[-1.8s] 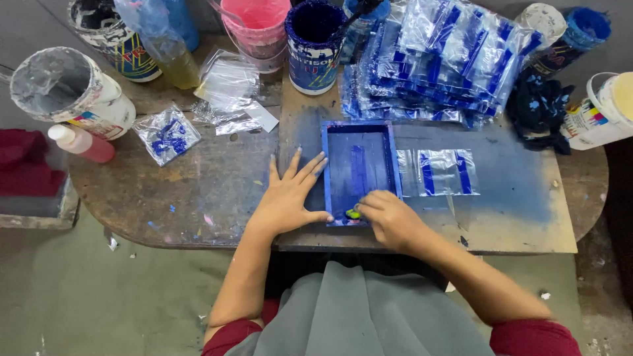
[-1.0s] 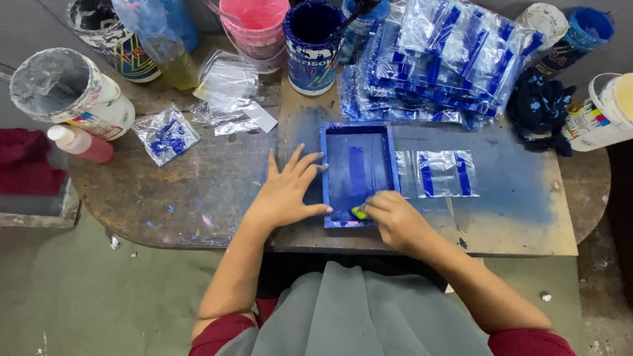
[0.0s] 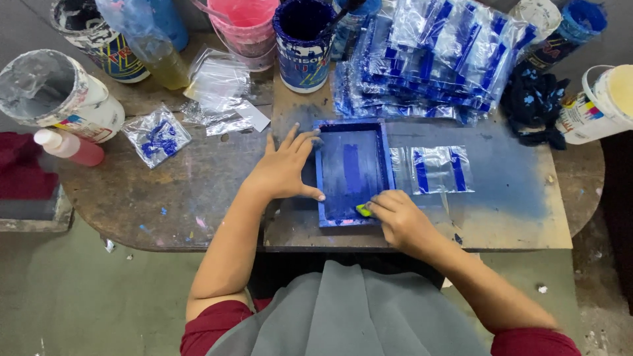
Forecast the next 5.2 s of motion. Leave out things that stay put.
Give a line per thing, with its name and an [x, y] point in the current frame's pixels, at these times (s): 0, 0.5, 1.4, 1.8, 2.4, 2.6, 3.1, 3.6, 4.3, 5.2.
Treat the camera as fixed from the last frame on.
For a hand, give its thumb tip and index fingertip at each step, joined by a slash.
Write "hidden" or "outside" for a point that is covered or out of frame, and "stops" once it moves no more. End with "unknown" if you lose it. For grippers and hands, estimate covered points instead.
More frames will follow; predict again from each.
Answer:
small yellow-green squeegee: [364, 210] [364, 132] [353, 145] [356, 206] [360, 184] [358, 210] [350, 145] [352, 217] [338, 217] [338, 217]
clear plastic strip with blue stripes: [415, 170] [415, 170] [415, 170] [415, 170] [415, 170] [415, 170] [415, 170] [415, 170] [441, 167] [421, 171]
left hand: [327, 201]/[317, 144] [327, 200]/[316, 143] [326, 200]/[316, 145] [327, 202]/[314, 148] [327, 201]/[312, 154] [326, 200]/[312, 155] [326, 195]/[310, 155] [325, 195]/[309, 156] [328, 177]/[312, 171] [319, 173]/[308, 176]
right hand: [383, 213]/[368, 207] [377, 130]/[369, 133] [365, 147]/[361, 144] [370, 212]/[362, 207] [374, 187]/[362, 182] [373, 210]/[362, 208] [362, 144]/[354, 145] [371, 223]/[356, 215] [472, 179]/[467, 174] [482, 190]/[464, 175]

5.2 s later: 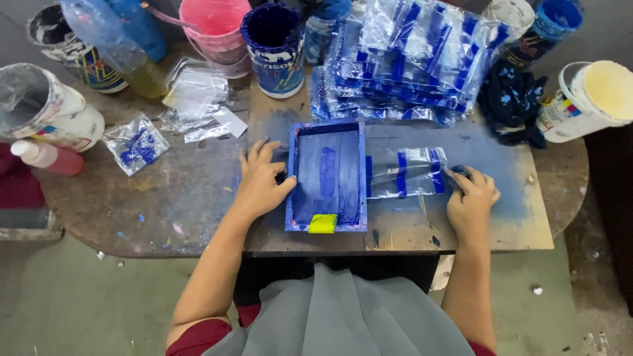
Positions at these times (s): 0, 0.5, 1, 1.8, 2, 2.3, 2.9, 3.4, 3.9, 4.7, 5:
blue screen printing frame: [327, 175] [325, 179] [322, 177] [318, 175] [317, 174] [313, 173] [202, 195] [200, 195] [203, 189] stops
clear plastic strip with blue stripes: [393, 174] [388, 176] [388, 176] [393, 173] [393, 171] [393, 171] [393, 171] [393, 171] [393, 171] [378, 171] [377, 170]
left hand: [295, 178]/[286, 181] [292, 178]/[283, 179] [289, 177]/[281, 177] [287, 175]/[279, 176] [284, 173]/[277, 175] [280, 175]/[272, 176] [173, 201]/[163, 208] [170, 198]/[158, 198] [163, 190]/[143, 189] [310, 155]/[305, 144] [308, 154]/[305, 144]
right hand: [463, 192]/[445, 177] [463, 190]/[449, 178] [461, 187]/[447, 177] [457, 183]/[453, 172] [466, 184]/[473, 164] [360, 205]/[353, 183] [257, 226]/[239, 206] [252, 228]/[232, 206] [312, 205]/[297, 189] [455, 146]/[452, 135] [453, 146]/[448, 136]

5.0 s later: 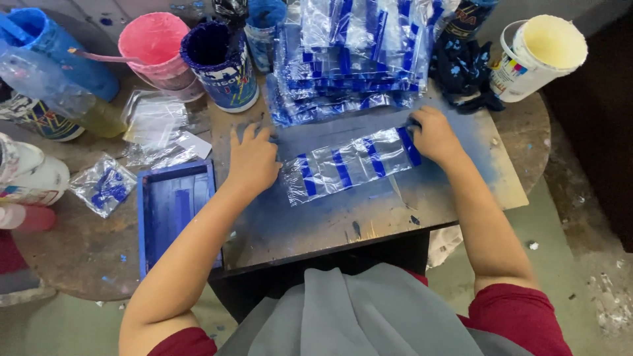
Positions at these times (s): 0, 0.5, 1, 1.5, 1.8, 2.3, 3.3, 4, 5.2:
clear plastic strip with blue stripes: [349, 165] [381, 103] [386, 17] [382, 21] [371, 20] stops
dark ink-stained rag: [465, 74] [465, 74] [465, 74] [465, 74] [459, 71] [455, 71] [449, 146] [422, 153] [361, 169]
left hand: [277, 164]/[272, 155] [300, 86]/[298, 74] outside outside [381, 65]/[392, 52] [396, 96]/[404, 85] [418, 147]/[420, 123] [417, 152]/[409, 142] [270, 224]/[261, 191]
right hand: [416, 127]/[410, 119] [468, 82]/[469, 75] [483, 1]/outside [481, 22]/[471, 9] [468, 61]/[482, 47] [455, 81]/[473, 58] [469, 158]/[486, 131] [418, 163]/[424, 129] [370, 187]/[351, 168]

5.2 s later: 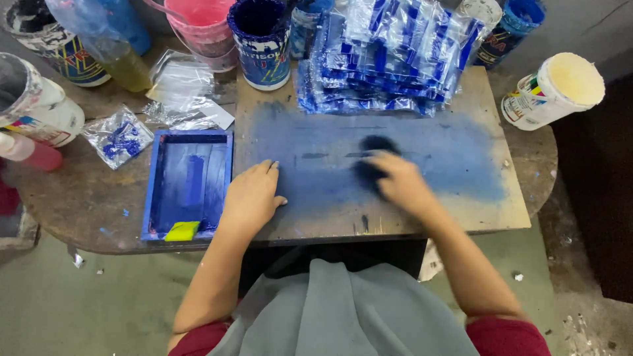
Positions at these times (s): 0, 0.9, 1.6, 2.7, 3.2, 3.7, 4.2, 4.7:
dark ink-stained rag: [377, 163] [302, 122] [475, 141] [375, 131] [432, 165] [314, 189] [480, 172] [335, 133]
left hand: [280, 200]/[276, 166] [280, 170]/[275, 158] [285, 146]/[286, 139] [265, 128]/[267, 122] [271, 137]/[276, 139] [277, 126]/[272, 135] [279, 126]/[273, 136] [272, 128]/[271, 113]
right hand: [382, 182]/[367, 160] [305, 132]/[287, 114] [478, 147]/[474, 125] [377, 148]/[367, 127] [428, 175]/[429, 154] [315, 209]/[297, 187] [478, 182]/[480, 160] [326, 142]/[313, 120]

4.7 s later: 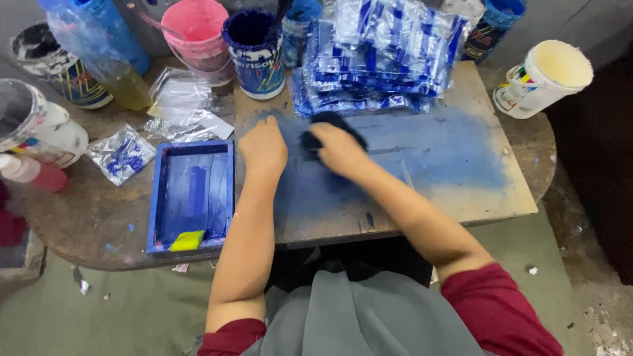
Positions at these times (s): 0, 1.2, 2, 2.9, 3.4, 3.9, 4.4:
dark ink-stained rag: [331, 138] [458, 139] [289, 165] [314, 176] [295, 142] [492, 149] [335, 180]
left hand: [270, 137]/[268, 123] [270, 144]/[273, 129] [255, 181]/[252, 159] [278, 192]/[275, 166] [279, 191]/[270, 165] [282, 192]/[276, 168] [282, 191]/[277, 164]
right hand: [324, 148]/[310, 127] [447, 142]/[452, 123] [280, 187]/[256, 166] [309, 193]/[287, 171] [296, 155]/[273, 138] [494, 163]/[491, 136] [329, 203]/[306, 180]

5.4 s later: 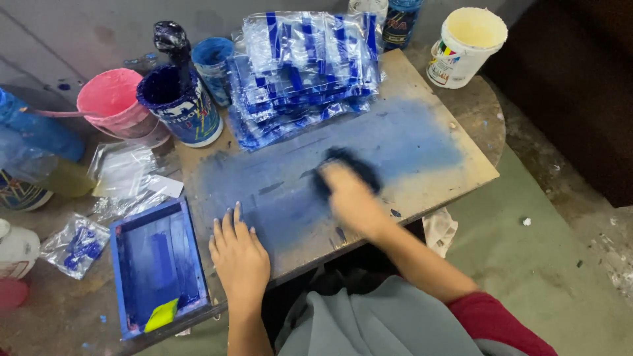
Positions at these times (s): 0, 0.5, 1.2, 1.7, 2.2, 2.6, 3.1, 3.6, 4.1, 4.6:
small yellow-green squeegee: [161, 315] [161, 315] [161, 315] [161, 315] [170, 311] [124, 272] [95, 258] [53, 268] [37, 273] [49, 250]
dark ink-stained rag: [344, 174] [355, 175] [291, 203] [217, 181] [228, 179] [220, 184] stops
left hand: [249, 232]/[238, 210] [283, 226]/[262, 202] [246, 236]/[232, 216] [224, 290]/[224, 286] [162, 322]/[164, 314] [119, 283]/[114, 291] [83, 270]/[72, 271] [56, 278]/[50, 285] [45, 279]/[35, 278] [46, 263]/[31, 260]
right hand: [342, 195]/[323, 164] [360, 197]/[344, 173] [298, 225]/[268, 207] [227, 189]/[200, 176] [241, 182]/[222, 169] [231, 188]/[207, 174] [202, 231]/[178, 227] [205, 216]/[192, 218] [205, 212]/[195, 215] [204, 211]/[194, 215]

